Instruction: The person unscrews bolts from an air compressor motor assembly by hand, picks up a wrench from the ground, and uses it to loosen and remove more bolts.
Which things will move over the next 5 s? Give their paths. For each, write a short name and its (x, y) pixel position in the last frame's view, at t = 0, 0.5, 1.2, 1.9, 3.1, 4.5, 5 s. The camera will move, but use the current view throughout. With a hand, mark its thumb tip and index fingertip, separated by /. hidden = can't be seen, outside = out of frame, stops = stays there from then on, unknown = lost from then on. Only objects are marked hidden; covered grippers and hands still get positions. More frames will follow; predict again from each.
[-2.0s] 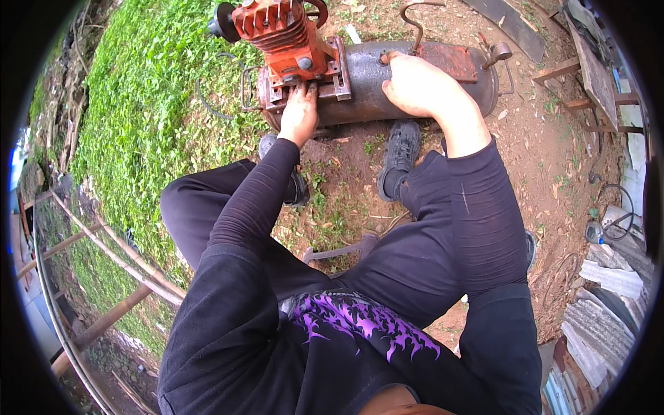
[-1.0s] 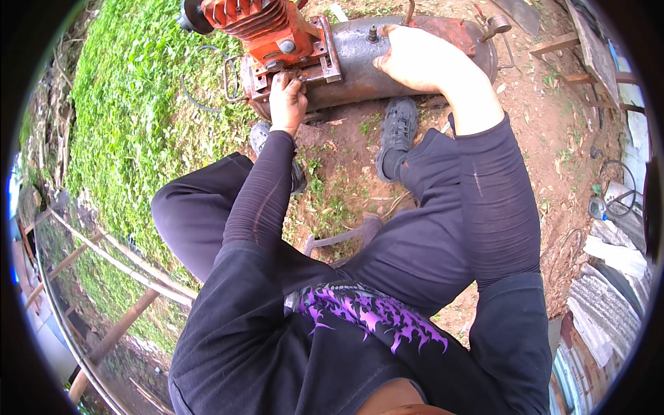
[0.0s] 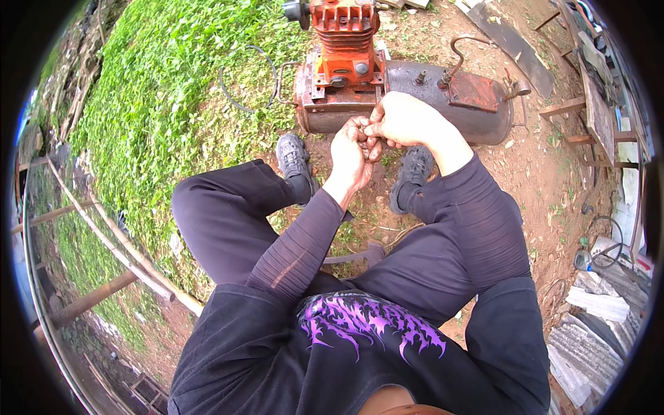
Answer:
orange compressor pump: (345, 44) (345, 44) (337, 45) (325, 44) (353, 41) stops
small metal bolt: (365, 130) (357, 106) hidden hidden hidden hidden hidden
left hand: (358, 122)/(366, 122) (348, 104)/(362, 111) (329, 112)/(338, 115) (324, 111)/(338, 114) (325, 110)/(329, 109) stops
right hand: (372, 129)/(381, 133) (367, 99)/(374, 96) (327, 34)/(326, 3) (300, 41)/(308, 6) (332, 110)/(330, 109) stops

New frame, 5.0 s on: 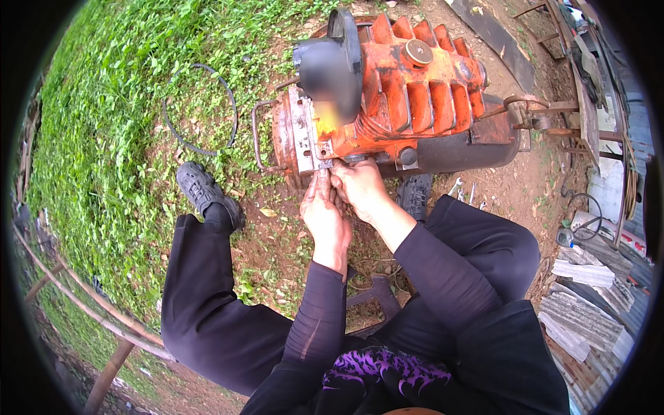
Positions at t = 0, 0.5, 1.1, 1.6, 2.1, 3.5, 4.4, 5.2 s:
orange compressor pump: (392, 93) (392, 93) (392, 93) (392, 93) (392, 93) (392, 93) (392, 93) (375, 101)
left hand: (322, 173)/(332, 175) (317, 176)/(327, 178) (320, 176)/(331, 178) (314, 173)/(331, 182) (311, 174)/(330, 182) (311, 172)/(332, 158) (332, 152)/(338, 162) (329, 156)/(333, 175)
right hand: (332, 164)/(330, 168) (335, 163)/(334, 170) (332, 167)/(332, 172) (334, 160)/(333, 171) (328, 162)/(328, 165) (337, 157)/(337, 160) (355, 166)/(353, 168) (369, 112)/(377, 25)

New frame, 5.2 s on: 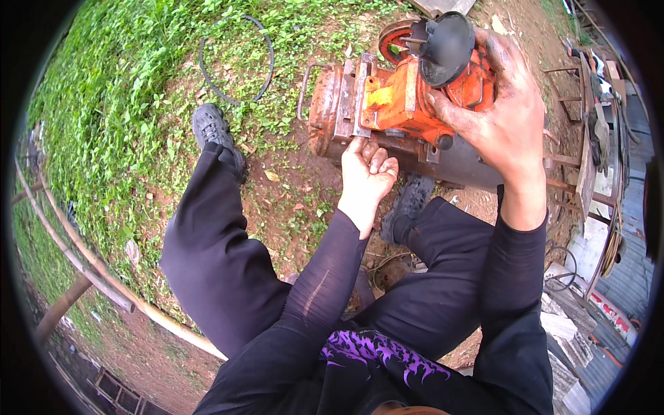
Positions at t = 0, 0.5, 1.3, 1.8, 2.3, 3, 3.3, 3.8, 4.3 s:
orange compressor pump: (431, 91) (428, 86) (425, 87) (428, 89) (423, 83) (424, 87) (417, 87) (433, 87) (433, 87)
left hand: (361, 132)/(360, 149) (356, 132)/(355, 153) (357, 136)/(358, 155) (359, 129)/(363, 149) (366, 129)/(370, 145) (359, 122)/(365, 140) (350, 120)/(358, 133) (348, 110)/(348, 111) (323, 98)/(321, 126)
right hand: (440, 92)/(468, 34) (442, 84)/(468, 26) (439, 85)/(467, 30) (436, 90)/(470, 30) (440, 87)/(469, 22) (435, 88)/(461, 26) (432, 90)/(462, 23) (590, 229)/(591, 218) (432, 243)/(431, 239)

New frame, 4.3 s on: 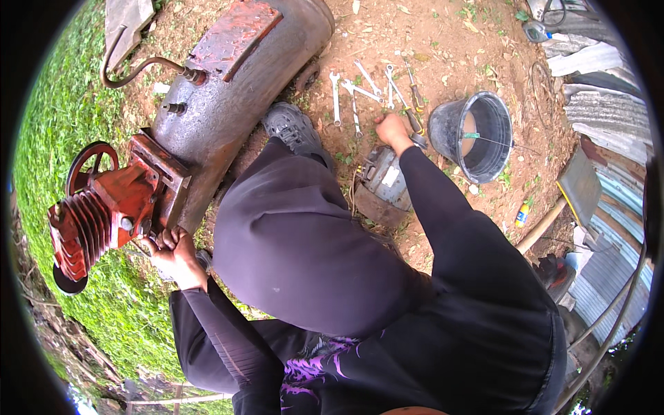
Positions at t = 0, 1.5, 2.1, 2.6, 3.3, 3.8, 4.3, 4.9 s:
left hand: (140, 237)/(156, 246) (139, 242)/(159, 250) (148, 236)/(165, 242) (164, 229)/(174, 230) (169, 219)/(173, 219) (167, 203)/(171, 212) (172, 198)/(173, 200) (168, 217)/(175, 223)
right hand: (380, 126)/(377, 123) (330, 98)/(333, 98) (383, 37)/(380, 37) (137, 229)/(141, 215) (145, 237)/(146, 225) (146, 237)/(147, 224) (155, 238)/(150, 223) (162, 235)/(160, 220)

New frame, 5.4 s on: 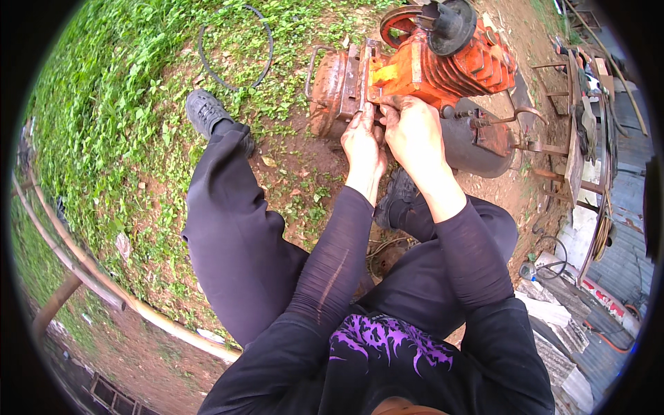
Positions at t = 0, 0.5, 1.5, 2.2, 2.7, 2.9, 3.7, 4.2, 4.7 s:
left hand: (367, 106)/(373, 111) (375, 108)/(379, 108) (375, 109)/(380, 110) (375, 110)/(378, 110) (374, 113)/(379, 110) (377, 115)/(379, 114) (374, 121)/(379, 108) stops
right hand: (392, 109)/(389, 99) (387, 93)/(390, 91) (385, 100)/(389, 97) (383, 99)/(384, 93) (383, 97)/(386, 94) (383, 98)/(384, 93) (386, 98)/(389, 95) (392, 100)/(396, 100) (387, 93)/(394, 92)

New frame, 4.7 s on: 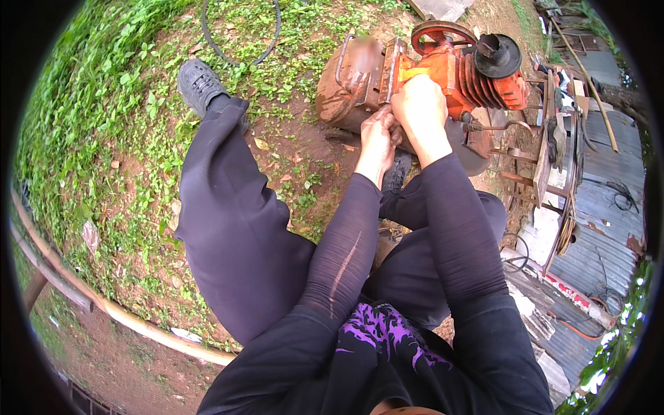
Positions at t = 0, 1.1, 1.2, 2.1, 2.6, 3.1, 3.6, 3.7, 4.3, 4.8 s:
silver open-end wrench: hidden (436, 217) (436, 217) (436, 217) (435, 213) (439, 206) (441, 205) (458, 213) (467, 147) (412, 115)
left hand: (393, 115)/(398, 107) (355, 75)/(358, 96) (350, 74)/(349, 98) (358, 77)/(351, 100) (358, 79)/(355, 101) (357, 78)/(353, 97) (363, 88)/(363, 107) (364, 88)/(364, 105) (370, 86)/(374, 111) (375, 92)/(380, 109)
right hand: (410, 91)/(414, 92) (435, 228)/(430, 230) (420, 226)/(416, 230) (412, 224)/(411, 225) (409, 216)/(409, 216) (417, 208)/(416, 206) (425, 208)/(424, 206) (442, 206)/(443, 204) (463, 155)/(456, 152) (409, 130)/(406, 128)

